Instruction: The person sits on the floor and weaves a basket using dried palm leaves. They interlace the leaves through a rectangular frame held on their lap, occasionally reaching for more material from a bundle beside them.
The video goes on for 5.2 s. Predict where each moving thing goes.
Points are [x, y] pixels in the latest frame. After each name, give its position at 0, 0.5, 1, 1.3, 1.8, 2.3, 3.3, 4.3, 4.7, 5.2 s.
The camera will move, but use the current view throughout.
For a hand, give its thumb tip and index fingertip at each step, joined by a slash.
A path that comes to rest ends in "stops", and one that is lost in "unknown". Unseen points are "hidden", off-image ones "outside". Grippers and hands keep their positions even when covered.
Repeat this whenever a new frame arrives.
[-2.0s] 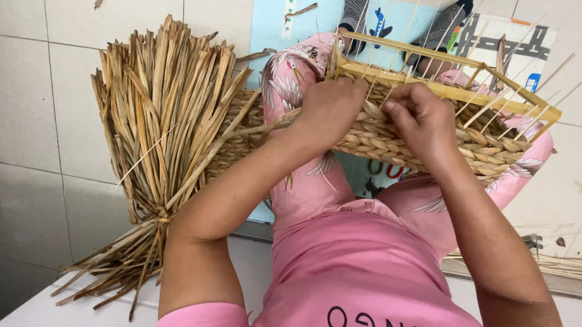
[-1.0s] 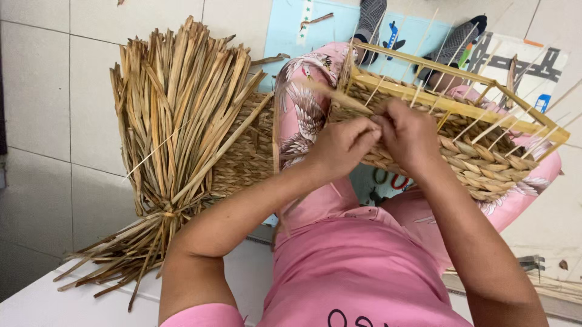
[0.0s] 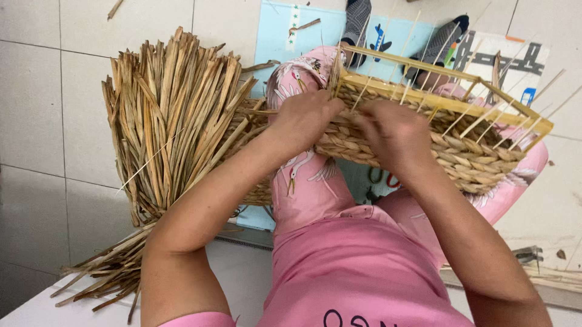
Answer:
left hand: [328, 115]/[335, 109] [342, 126]/[343, 115] [352, 130]/[345, 136] [337, 111]/[337, 83] [329, 125]/[332, 117] [295, 101]/[292, 99] [330, 99]/[334, 92] [288, 87]/[284, 81] [241, 82]/[244, 97] [314, 108]/[313, 106]
right hand: [356, 119]/[363, 111] [358, 117]/[366, 115] [355, 113]/[365, 102] [352, 123]/[346, 111] [354, 109]/[352, 105] [335, 117]/[340, 112] [339, 120]/[339, 113] [357, 119]/[357, 94] [335, 123]/[334, 96] [349, 120]/[342, 100]

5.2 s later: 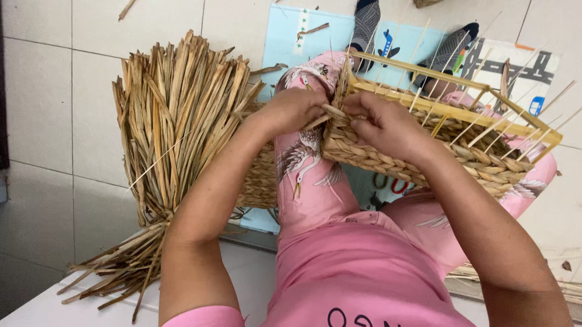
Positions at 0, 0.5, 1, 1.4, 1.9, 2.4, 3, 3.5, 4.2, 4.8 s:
woven basket with yellow rectangular frame: [438, 132] [438, 127] [419, 128] [424, 145] [433, 145] [419, 142] [414, 145] [425, 145] [409, 144] [400, 133]
left hand: [320, 113]/[320, 111] [314, 123]/[310, 110] [326, 111]/[317, 83] [376, 152]/[358, 113] [383, 152]/[365, 107] [475, 190]/[474, 182] [465, 195]/[460, 178] [464, 218]/[466, 185] [377, 199]/[380, 190] [136, 194]/[130, 192]
right hand: [356, 124]/[349, 104] [331, 107]/[335, 106] [504, 123]/[506, 113] [473, 188]/[477, 181] [471, 177]/[477, 174] [467, 197]/[473, 186] [465, 196]/[474, 189] [460, 183]/[464, 174] [466, 171]/[467, 167] [453, 163]/[453, 158]

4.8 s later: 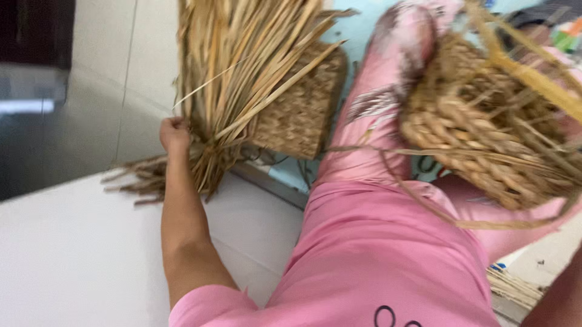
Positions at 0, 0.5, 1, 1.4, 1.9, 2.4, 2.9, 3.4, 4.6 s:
woven basket with yellow rectangular frame: [496, 118] [488, 104] [490, 103] [495, 106] [495, 109] [480, 99] [493, 119] [481, 105] [487, 102]
tied bundle of dried palm leaves: [232, 77] [235, 83] [222, 51] [121, 42] [144, 84] [240, 152] [94, 102] [204, 94] [211, 110]
left hand: [188, 116]/[183, 114] [232, 148]/[190, 136] [194, 96]/[187, 90] [158, 48]/[151, 46] [127, 91]/[108, 88] [212, 153]/[213, 139] [86, 111]/[84, 102] [200, 150]/[195, 145] [308, 59]/[302, 65]
right hand: [556, 166]/[558, 160] [492, 166]/[503, 156] [431, 155]/[435, 144] [427, 156]/[427, 143] [423, 152]/[424, 141] [406, 146]/[407, 136] [413, 151]/[411, 138] [398, 146]/[393, 133] [410, 166]/[402, 156]

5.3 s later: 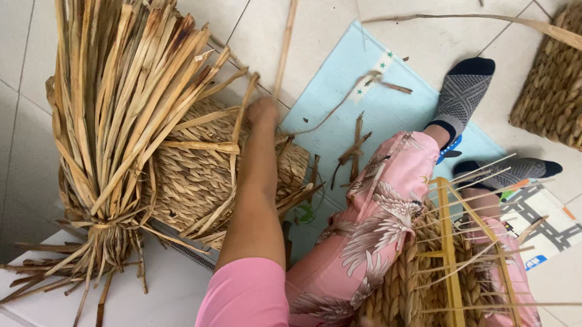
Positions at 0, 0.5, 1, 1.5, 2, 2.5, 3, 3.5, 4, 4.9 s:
woven basket with yellow rectangular frame: [446, 263] [451, 325] outside outside outside outside outside outside outside [464, 323]
long flat dried palm leaf: hidden hidden hidden hidden hidden [335, 193] outside outside outside outside
thin curly leaf scrap: [338, 104] [322, 137] hidden hidden hidden hidden hidden hidden hidden hidden
left hand: [271, 100]/[268, 104] [322, 44]/[314, 68] [198, 216]/[179, 185] [305, 233]/[309, 223] [312, 214]/[311, 205] [333, 220]/[331, 212] outside outside outside outside
right hand: [402, 311]/[391, 293] outside/[364, 320] outside outside outside [340, 326]/[338, 302] outside outside outside outside

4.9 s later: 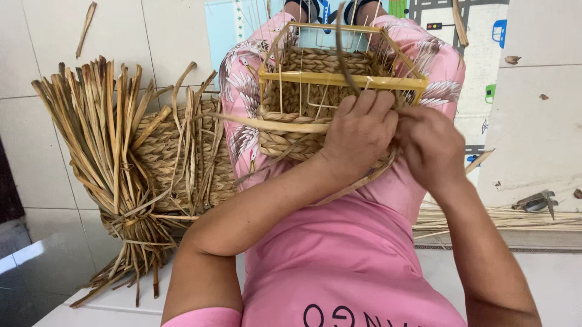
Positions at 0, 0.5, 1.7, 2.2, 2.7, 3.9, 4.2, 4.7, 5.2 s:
long flat dried palm leaf: [277, 126] [277, 145] [420, 69] [297, 80] [306, 45] [294, 64] [309, 89] [286, 110] [257, 128]
left hand: [387, 126]/[385, 121] [375, 161]/[366, 144] [392, 114]/[393, 107] [350, 124]/[351, 114] [349, 144]/[353, 129] [319, 144]/[320, 132] [332, 143]/[333, 140] [367, 158]/[365, 136] [329, 122]/[332, 119]
right hand: [401, 132]/[402, 129] [399, 108]/[400, 110] [398, 133]/[396, 129] [376, 135]/[373, 123] [380, 114]/[379, 108] [365, 118]/[377, 113] [368, 124]/[377, 118] [359, 126]/[361, 119] [363, 116]/[364, 112]

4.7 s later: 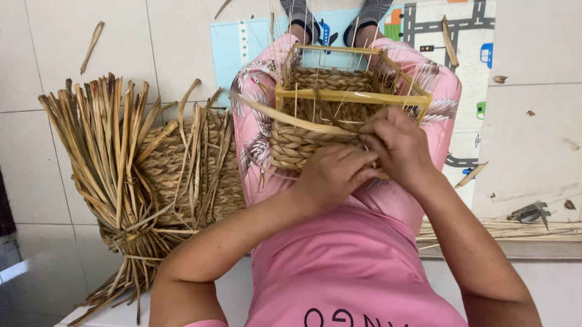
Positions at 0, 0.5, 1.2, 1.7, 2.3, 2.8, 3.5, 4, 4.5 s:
woven basket with yellow rectangular frame: [347, 111] [348, 111] [350, 111] [353, 112] [352, 114] [355, 114] [358, 117] [354, 123] [355, 123]
long flat dried palm leaf: [296, 122] [268, 140] [269, 141] [305, 142] [316, 148] [322, 174] [311, 190] [320, 187] [318, 188]
left hand: [376, 169]/[375, 148] [338, 134]/[341, 130] [333, 133]/[337, 127] [275, 101]/[271, 95] [346, 197]/[336, 185] [362, 144]/[363, 132] [360, 92]/[359, 82] [342, 152]/[347, 153] [347, 140]/[353, 139]
right hand: [366, 137]/[368, 130] [370, 128]/[371, 124] [380, 124]/[384, 121] [351, 134]/[359, 132] [359, 132]/[363, 130] [370, 142]/[372, 120] [361, 160]/[364, 147] [363, 159]/[359, 141] [362, 161]/[359, 151]

